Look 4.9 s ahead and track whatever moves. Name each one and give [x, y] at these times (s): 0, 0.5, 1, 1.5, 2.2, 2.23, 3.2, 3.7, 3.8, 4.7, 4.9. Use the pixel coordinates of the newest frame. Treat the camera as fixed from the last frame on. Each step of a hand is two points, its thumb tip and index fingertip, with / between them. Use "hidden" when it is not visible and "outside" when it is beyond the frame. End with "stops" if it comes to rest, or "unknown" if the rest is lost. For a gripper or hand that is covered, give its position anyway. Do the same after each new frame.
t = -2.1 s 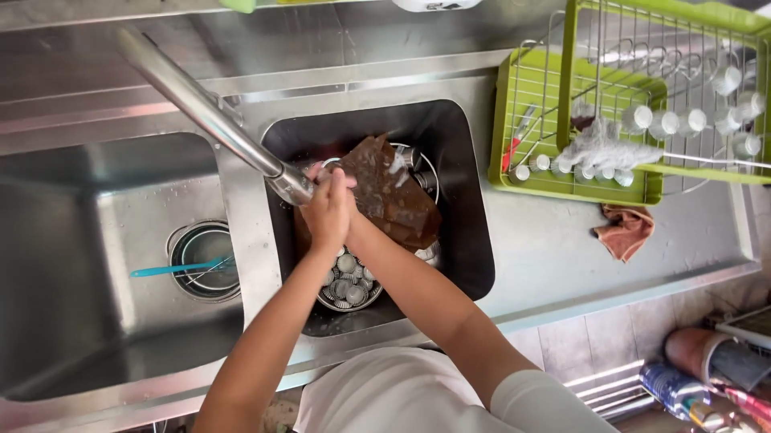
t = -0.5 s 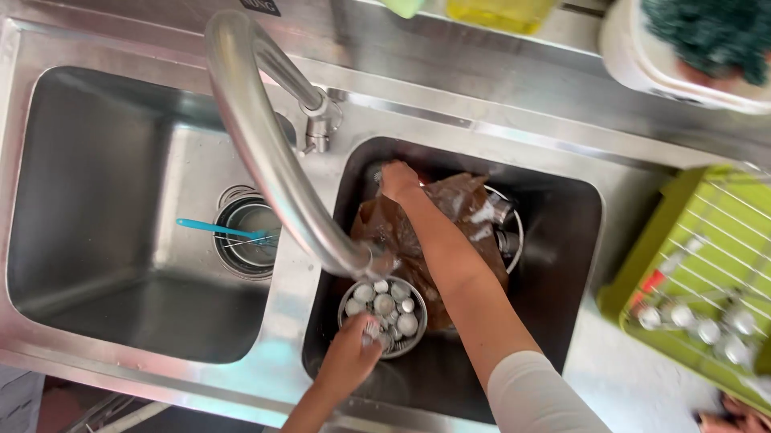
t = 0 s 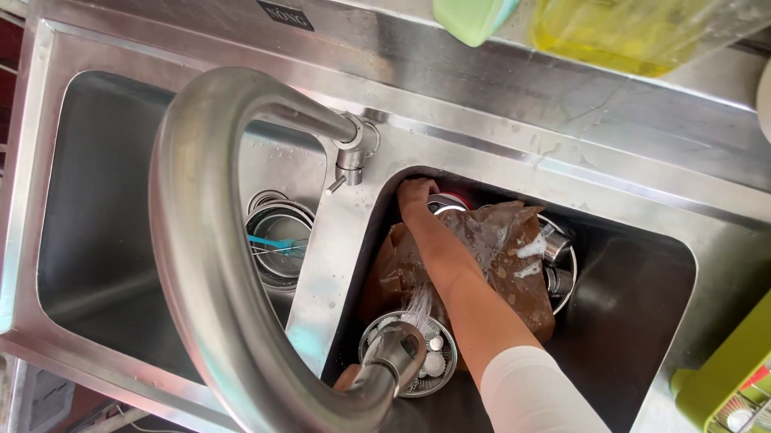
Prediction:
small fluted metal tart mold: hidden hidden [425, 338] outside outside outside hidden hidden hidden hidden hidden
small fluted metal tart mold: hidden hidden hidden hidden hidden hidden hidden hidden hidden [433, 373] [432, 357]
right hand: [409, 199]/[413, 190] [413, 197]/[410, 195] [426, 349]/[426, 331] outside outside outside unknown

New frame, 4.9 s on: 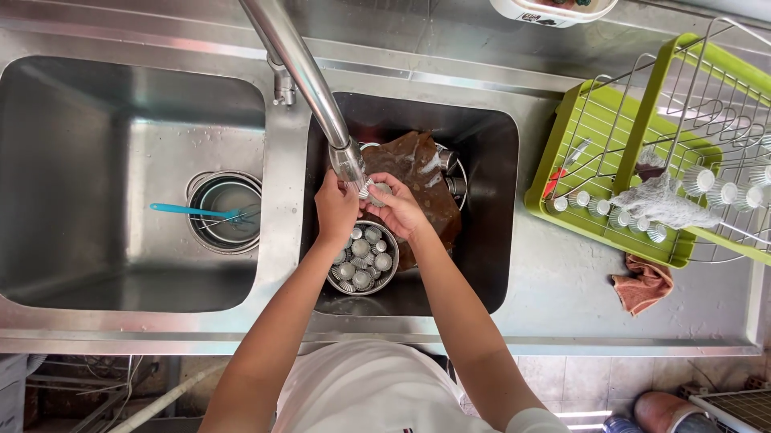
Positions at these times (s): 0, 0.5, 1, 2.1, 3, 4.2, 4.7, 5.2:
small fluted metal tart mold: [378, 192] [372, 191] [383, 177] [382, 184] [377, 186] [374, 186] [378, 186] [352, 189]
small fluted metal tart mold: hidden [339, 189] [357, 191] [360, 185] [351, 208] [351, 190] [362, 185] [325, 195]
left hand: [354, 180]/[352, 177] [350, 192]/[344, 164] [360, 182]/[364, 176] [353, 188]/[353, 186] [358, 192]/[361, 188] [353, 175]/[353, 171] [376, 182]/[376, 188] [312, 188]/[316, 192]
right hand: [373, 188]/[367, 178] [363, 182]/[362, 180] [391, 179]/[390, 178] [372, 185]/[369, 175] [383, 183]/[381, 185] [387, 172]/[364, 194] [384, 173]/[380, 182] [355, 180]/[348, 173]

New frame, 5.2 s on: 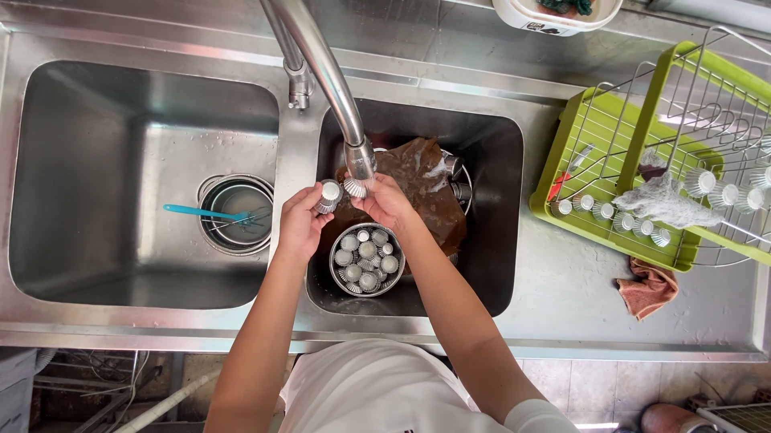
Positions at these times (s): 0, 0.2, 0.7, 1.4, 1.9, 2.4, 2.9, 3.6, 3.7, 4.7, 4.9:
small fluted metal tart mold: [355, 188] [364, 186] [373, 228] hidden hidden hidden [371, 185] [356, 184] [353, 191] [421, 203] [434, 205]
small fluted metal tart mold: [330, 192] [324, 213] [334, 220] [352, 198] [364, 184] [369, 181] [334, 223] [314, 257] [312, 259] [364, 218] [383, 242]
left hand: [317, 186]/[321, 190] [318, 196]/[323, 199] [338, 200]/[336, 215] [366, 251]/[350, 260] [360, 181]/[362, 178] [363, 167]/[364, 158] [338, 190]/[340, 192] [324, 227]/[324, 233] [322, 227]/[323, 233] [370, 186]/[370, 188] [398, 212]/[393, 215]
right hand: [358, 178]/[351, 173] [364, 169]/[357, 172] [365, 217]/[362, 209] [377, 258]/[384, 244] [384, 254]/[388, 253] [380, 217]/[384, 220] [373, 169]/[356, 167] [344, 196]/[350, 182] [347, 191]/[354, 179] [379, 190]/[375, 185] [432, 208]/[438, 198]

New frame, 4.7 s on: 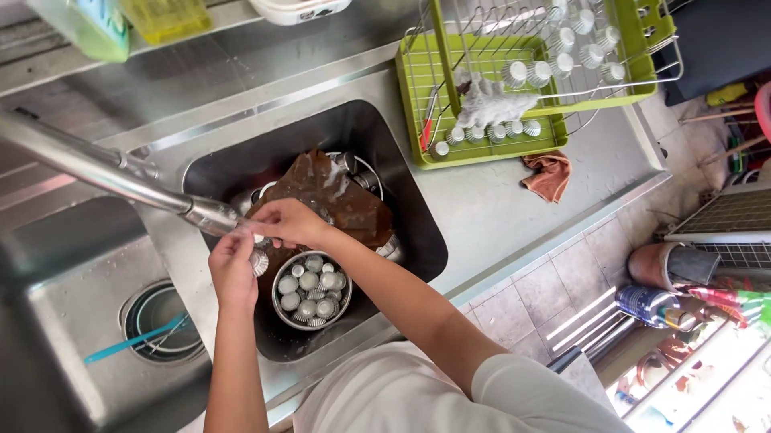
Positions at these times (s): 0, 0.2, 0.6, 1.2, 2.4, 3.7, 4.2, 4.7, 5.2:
small fluted metal tart mold: [304, 219] [317, 214] [533, 130] hidden hidden hidden hidden hidden hidden
small fluted metal tart mold: [258, 262] [296, 270] [409, 240] [469, 108] hidden hidden hidden hidden hidden
small fluted metal tart mold: hidden hidden hidden hidden hidden [237, 248] [236, 234] [201, 249] [225, 240]
small fluted metal tart mold: hidden hidden hidden hidden hidden hidden [275, 226] [240, 236] [259, 220]
left hand: [245, 231]/[249, 233] [294, 236]/[292, 242] [418, 244]/[412, 229] [486, 133]/[483, 125] [297, 279]/[294, 270] [236, 231]/[237, 230] [248, 229]/[246, 219] [210, 240]/[212, 237] [232, 234]/[227, 228]
right hand: [254, 230]/[252, 227] [316, 217]/[317, 205] [537, 128]/[536, 127] [523, 94]/[530, 85] [326, 271]/[319, 266] [250, 221]/[245, 224] [275, 229]/[261, 219] [240, 240]/[226, 236] [259, 223]/[240, 210]

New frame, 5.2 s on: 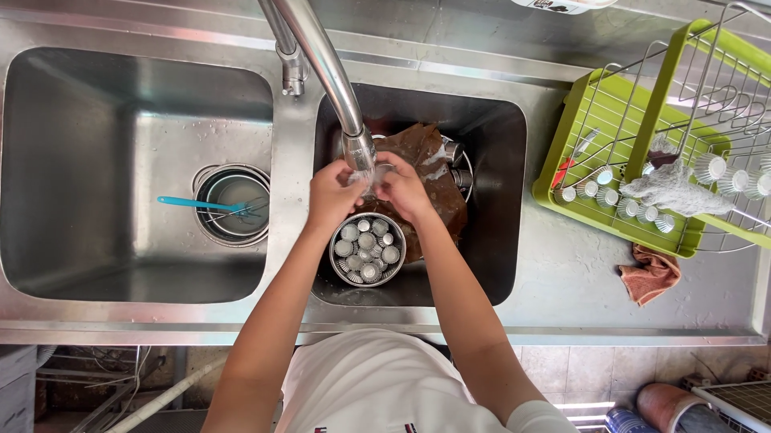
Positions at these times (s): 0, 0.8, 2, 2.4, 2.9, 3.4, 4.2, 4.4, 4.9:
small fluted metal tart mold: [358, 180] [333, 167] hidden hidden [595, 151] stops
small fluted metal tart mold: [382, 176] hidden [681, 230] hidden hidden hidden hidden hidden hidden
small fluted metal tart mold: hidden hidden hidden hidden hidden hidden [367, 173] [358, 173] [341, 184]
small fluted metal tart mold: hidden hidden hidden hidden hidden hidden [394, 171] [382, 170] [360, 172]
left hand: [363, 178]/[361, 170] [339, 155]/[340, 148] [612, 222]/[621, 209] [602, 195]/[608, 185] [354, 229]/[359, 220] [364, 240]/[356, 237] [356, 171]/[358, 170] [346, 170]/[348, 164] [346, 190]/[341, 170]
right hand: [381, 178]/[371, 158] [356, 160]/[357, 141] [667, 234]/[690, 230] [679, 207]/[692, 195] [492, 234]/[487, 226] [380, 244]/[375, 237] [383, 172]/[385, 166] [370, 174]/[368, 160] [352, 182]/[352, 163]

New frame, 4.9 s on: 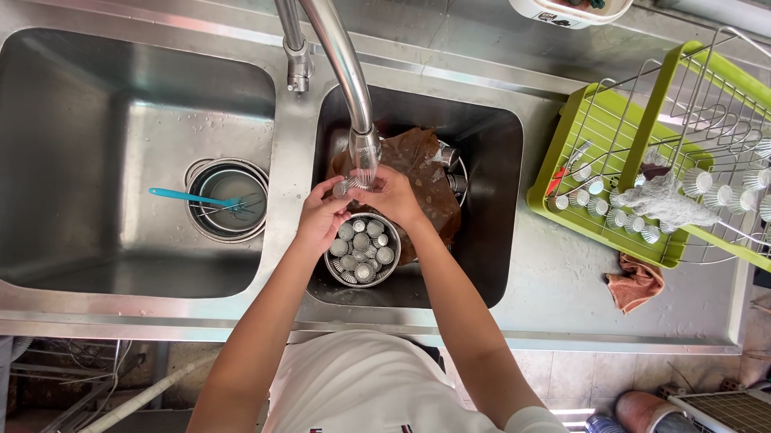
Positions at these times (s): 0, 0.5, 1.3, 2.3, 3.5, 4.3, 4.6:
small fluted metal tart mold: [342, 190] [368, 174] [340, 176] [363, 181] [362, 180] hidden hidden
small fluted metal tart mold: [363, 179] [409, 176] [372, 186] [385, 188] [382, 189] [403, 177] [421, 186]
left hand: [348, 196]/[343, 177] [386, 189]/[380, 165] [326, 167]/[337, 170] [381, 178]/[378, 168] [377, 177]/[374, 164] [364, 152]/[374, 153] [391, 168]/[384, 164]
right hand: [354, 189]/[355, 171] [417, 174]/[410, 161] [387, 180]/[364, 178] [394, 177]/[381, 176] [392, 177]/[380, 179] [419, 164]/[393, 163] [391, 163]/[379, 160]

